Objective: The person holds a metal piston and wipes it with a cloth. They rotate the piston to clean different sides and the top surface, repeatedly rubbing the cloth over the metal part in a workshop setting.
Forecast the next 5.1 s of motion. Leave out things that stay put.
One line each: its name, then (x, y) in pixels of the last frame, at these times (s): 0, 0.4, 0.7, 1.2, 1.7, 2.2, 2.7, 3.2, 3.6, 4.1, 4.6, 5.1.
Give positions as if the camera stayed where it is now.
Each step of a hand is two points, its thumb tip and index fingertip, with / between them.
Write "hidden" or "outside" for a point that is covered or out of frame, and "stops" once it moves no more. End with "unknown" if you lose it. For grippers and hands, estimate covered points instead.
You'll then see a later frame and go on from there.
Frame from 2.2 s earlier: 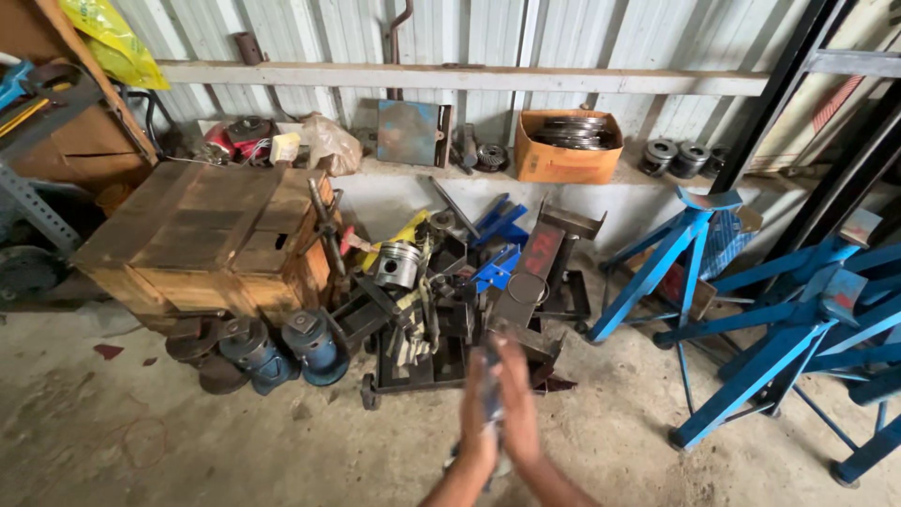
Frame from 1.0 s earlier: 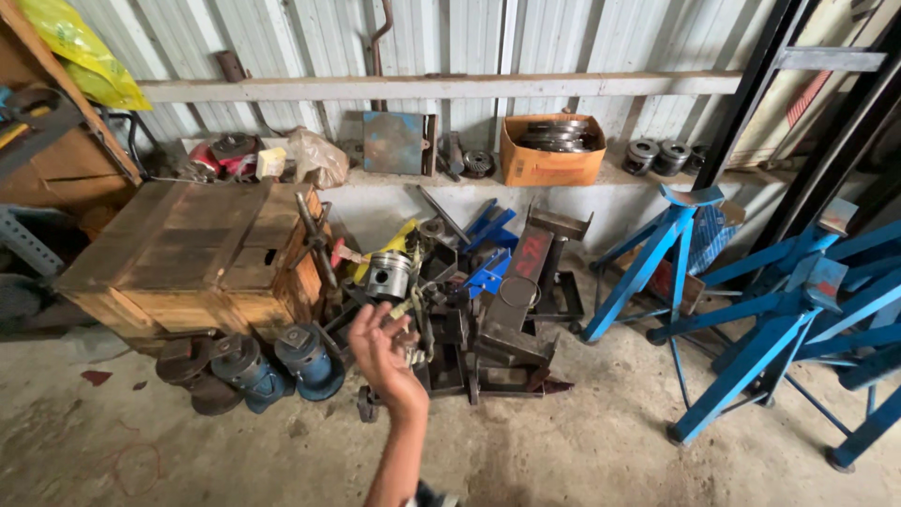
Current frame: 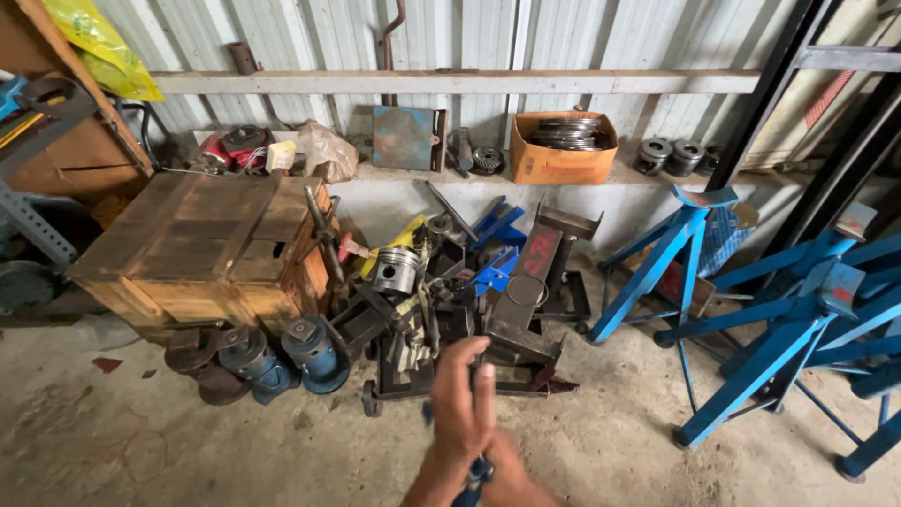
silver metal piston: (396, 269) (396, 269) (396, 269) (396, 269) (396, 269) (396, 269) (402, 262) (379, 249) (440, 327) (445, 354) (452, 360) (494, 391)
blue and grey striped cloth: (474, 476) (560, 375) (576, 378) (517, 386) (484, 457) (560, 346) (529, 342) (524, 344) (528, 368) (526, 376) (529, 380) (560, 371)
left hand: (482, 366)/(482, 338) (568, 417)/(547, 359) (450, 343)/(510, 331) (489, 358)/(524, 335) (470, 353)/(503, 341) (451, 331)/(459, 323) (421, 281)/(367, 250) (383, 256)/(348, 250) (387, 338)/(423, 313) (390, 357)/(434, 330) (401, 350)/(446, 339) (446, 367)/(488, 358)
right hand: (488, 413)/(468, 405) (571, 343)/(552, 346) (611, 327)/(597, 321) (507, 378)/(508, 365) (494, 396)/(492, 380) (571, 332)/(591, 305) (534, 332)/(549, 297) (541, 326)/(547, 300) (549, 329)/(561, 320) (554, 337)/(553, 330) (574, 326)/(559, 322) (613, 325)/(592, 318)

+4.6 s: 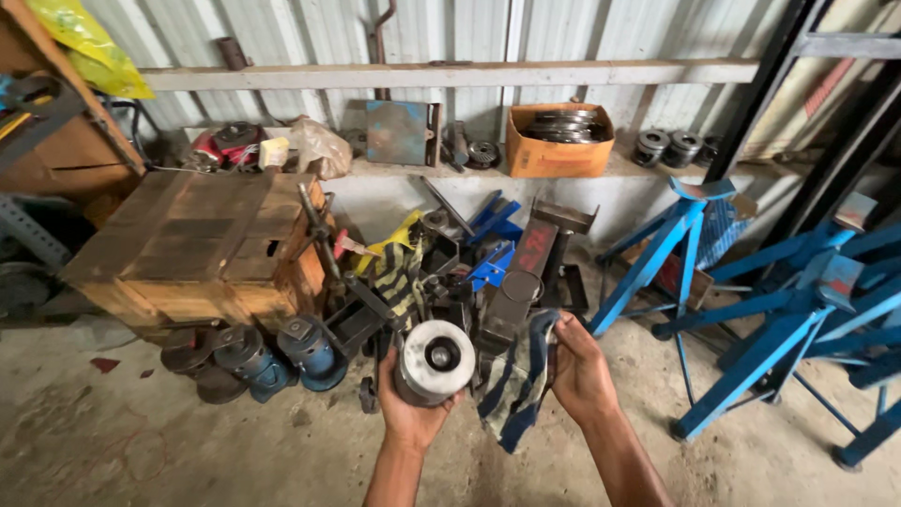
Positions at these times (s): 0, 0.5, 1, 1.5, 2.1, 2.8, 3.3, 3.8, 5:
silver metal piston: (435, 362) (477, 394) (498, 391) (472, 365) (481, 382) (476, 374) (462, 363) stops
blue and grey striped cloth: (518, 377) (549, 367) (541, 395) (516, 344) (520, 398) (520, 436) (498, 400) (493, 421) (507, 408)
left hand: (389, 350)/(434, 338) (434, 366)/(477, 356) (443, 361)/(488, 357) (435, 352)/(464, 339) (456, 362)/(473, 356) (488, 367)/(468, 348) (471, 361)/(449, 347) stops
right hand: (562, 321)/(547, 318) (601, 320)/(580, 313) (530, 393)/(517, 356) (518, 371)/(519, 358) (508, 362)/(505, 356) (505, 360)/(515, 352) (497, 371)/(499, 351) (517, 355)/(512, 352) (506, 370)/(511, 356)

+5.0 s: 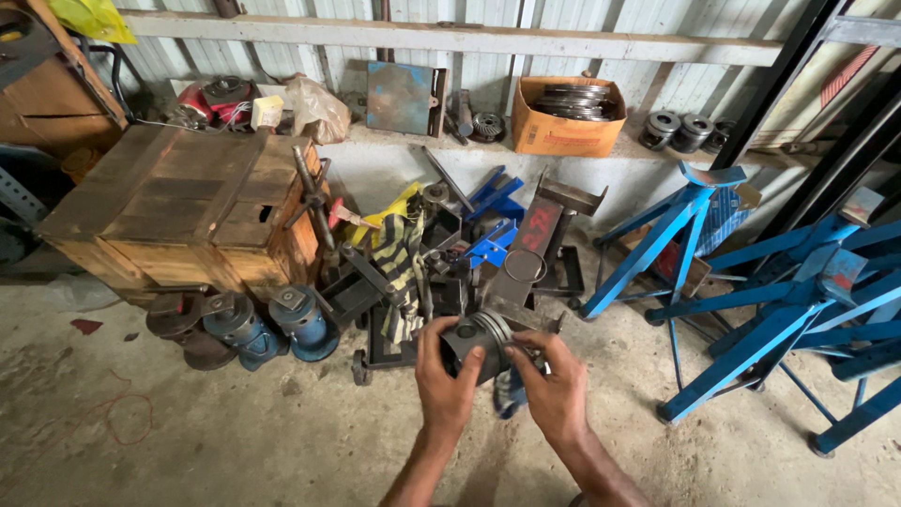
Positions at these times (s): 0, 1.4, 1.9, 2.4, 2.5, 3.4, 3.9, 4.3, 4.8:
blue and grey striped cloth: (510, 390) (504, 396) (501, 391) (480, 404) (479, 402) (478, 385) (491, 386) (500, 382) (501, 399)
left hand: (479, 346)/(456, 322) (490, 358)/(459, 323) (488, 355)/(460, 324) (454, 333)/(434, 320) (447, 333)/(434, 322) (440, 331)/(455, 325) (442, 334)/(458, 325) (455, 341)/(451, 320) (494, 356)/(453, 320)
right hand: (511, 352)/(517, 338) (506, 353)/(507, 343) (505, 350)/(507, 337) (488, 360)/(484, 339) (487, 361)/(482, 340) (496, 363)/(490, 347) (507, 363)/(499, 349) (512, 358)/(505, 345) (512, 357)/(515, 345)

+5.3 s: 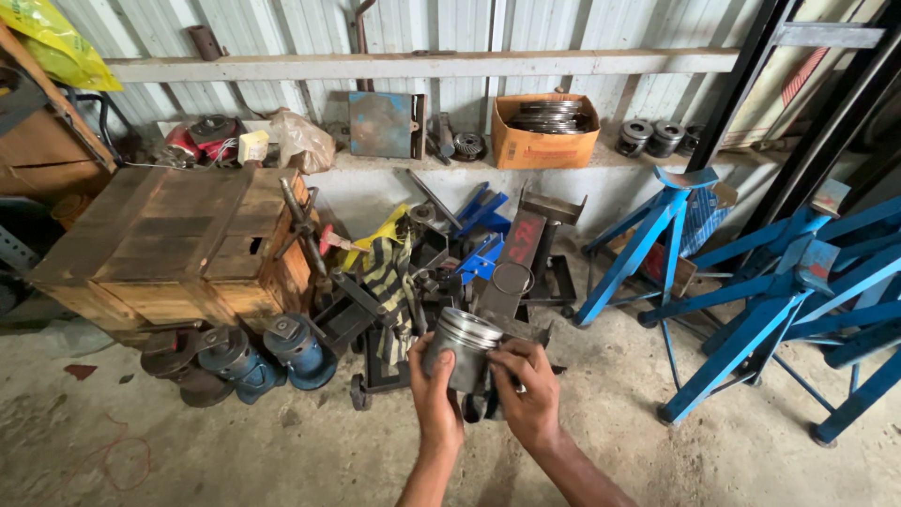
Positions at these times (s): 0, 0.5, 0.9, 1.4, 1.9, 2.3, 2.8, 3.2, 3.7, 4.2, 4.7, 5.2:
blue and grey striped cloth: (481, 403) (490, 406) (492, 407) (485, 390) (491, 391) (493, 400) (496, 410) (503, 393) (505, 404) (507, 409) (514, 377) (510, 371)
left hand: (446, 354)/(435, 336) (430, 352)/(450, 340) (429, 353)/(455, 342) (423, 354)/(435, 341) (428, 351)/(442, 331) (429, 352)/(458, 337) (455, 355)/(453, 337) (465, 358)/(457, 326) (466, 363)/(461, 327) (464, 362)/(457, 329) (474, 363)/(459, 326) (478, 361)/(448, 324)
right hand: (496, 366)/(497, 354) (502, 363)/(503, 353) (504, 363)/(505, 354) (499, 363)/(502, 353) (501, 363)/(509, 354) (512, 358)/(519, 352) (502, 358)/(510, 348) (506, 350)/(507, 342) (510, 345)/(520, 335) (506, 353)/(515, 341) (503, 357)/(510, 346) (496, 360)/(502, 350)

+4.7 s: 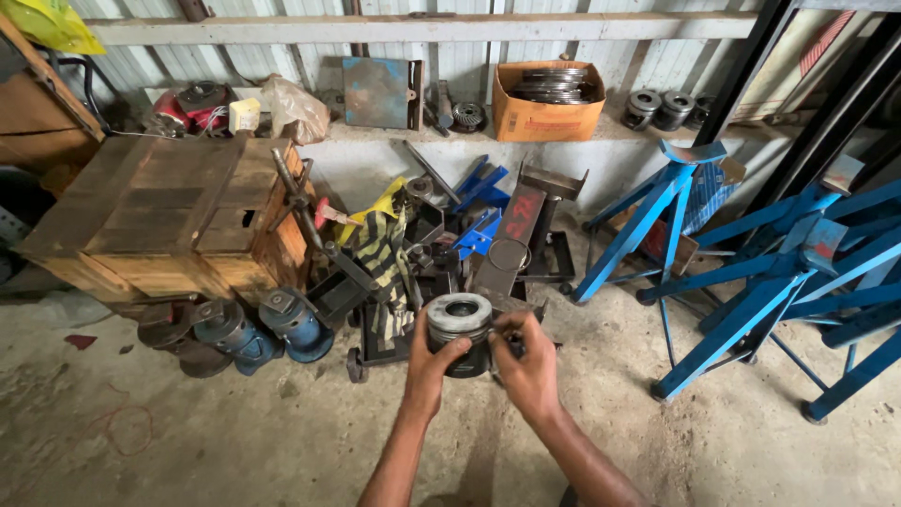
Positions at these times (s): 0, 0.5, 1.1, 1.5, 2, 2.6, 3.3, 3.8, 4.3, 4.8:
silver metal piston: (460, 332) (456, 330) (461, 336) (466, 342) (462, 343) (457, 349) (461, 354) (455, 349) (453, 347) (445, 361)
blue and grey striped cloth: (505, 355) (501, 348) (505, 357) (479, 393) (481, 389) (493, 380) (483, 402) (497, 373) (506, 361) (509, 345)
left hand: (464, 341)/(450, 304) (469, 339)/(439, 302) (441, 321)/(448, 298) (447, 330)/(456, 302) (441, 326)/(453, 301) (419, 320)/(463, 307) (423, 327)/(454, 300) (431, 322)/(441, 295) (418, 316)/(436, 294) (393, 320)/(458, 294)
right hand: (494, 335)/(502, 324) (487, 338)/(494, 328) (495, 334)/(501, 320) (501, 328)/(507, 314) (498, 333)/(503, 317) (494, 330)/(501, 317) (497, 333)/(500, 322) (495, 332)/(506, 320) (522, 315)/(526, 305) (526, 320)/(530, 311)

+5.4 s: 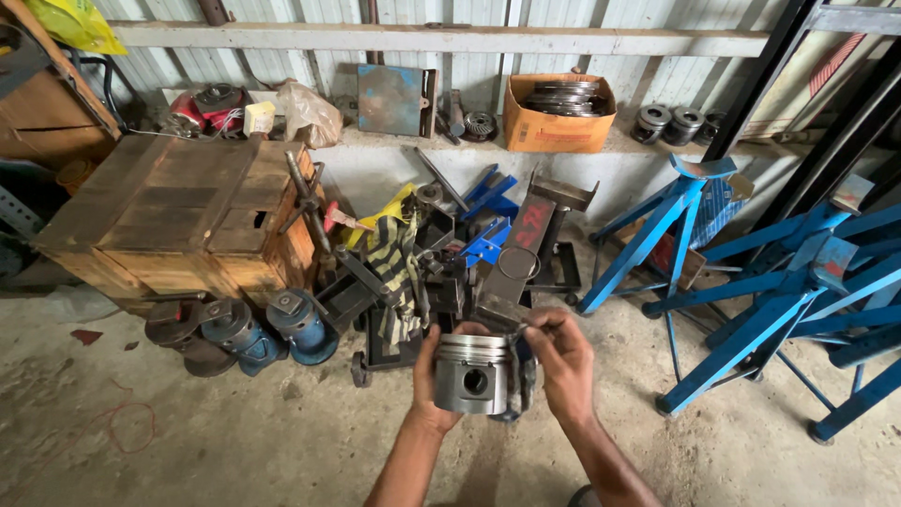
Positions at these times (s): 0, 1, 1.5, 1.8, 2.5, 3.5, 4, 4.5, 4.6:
silver metal piston: (472, 373) (433, 352) (418, 346) (415, 343) (415, 338) (474, 377) (481, 380) (476, 366) (476, 367)
blue and grey striped cloth: (518, 377) (481, 341) (499, 341) (506, 334) (529, 335) (519, 365) (525, 339) (532, 394) (527, 403)
left hand: (433, 324)/(480, 333) (385, 321)/(442, 309) (369, 319)/(428, 306) (364, 318)/(422, 303) (367, 316)/(424, 294) (444, 325)/(488, 331) (456, 331)/(491, 333) (446, 326)/(477, 322) (446, 326)/(477, 321)
right hand: (534, 333)/(536, 324) (514, 345)/(505, 321) (544, 326)/(539, 320) (555, 332)/(546, 303) (581, 315)/(577, 312) (533, 353)/(529, 338) (555, 326)/(557, 325) (522, 352)/(518, 346) (513, 357)/(510, 347)

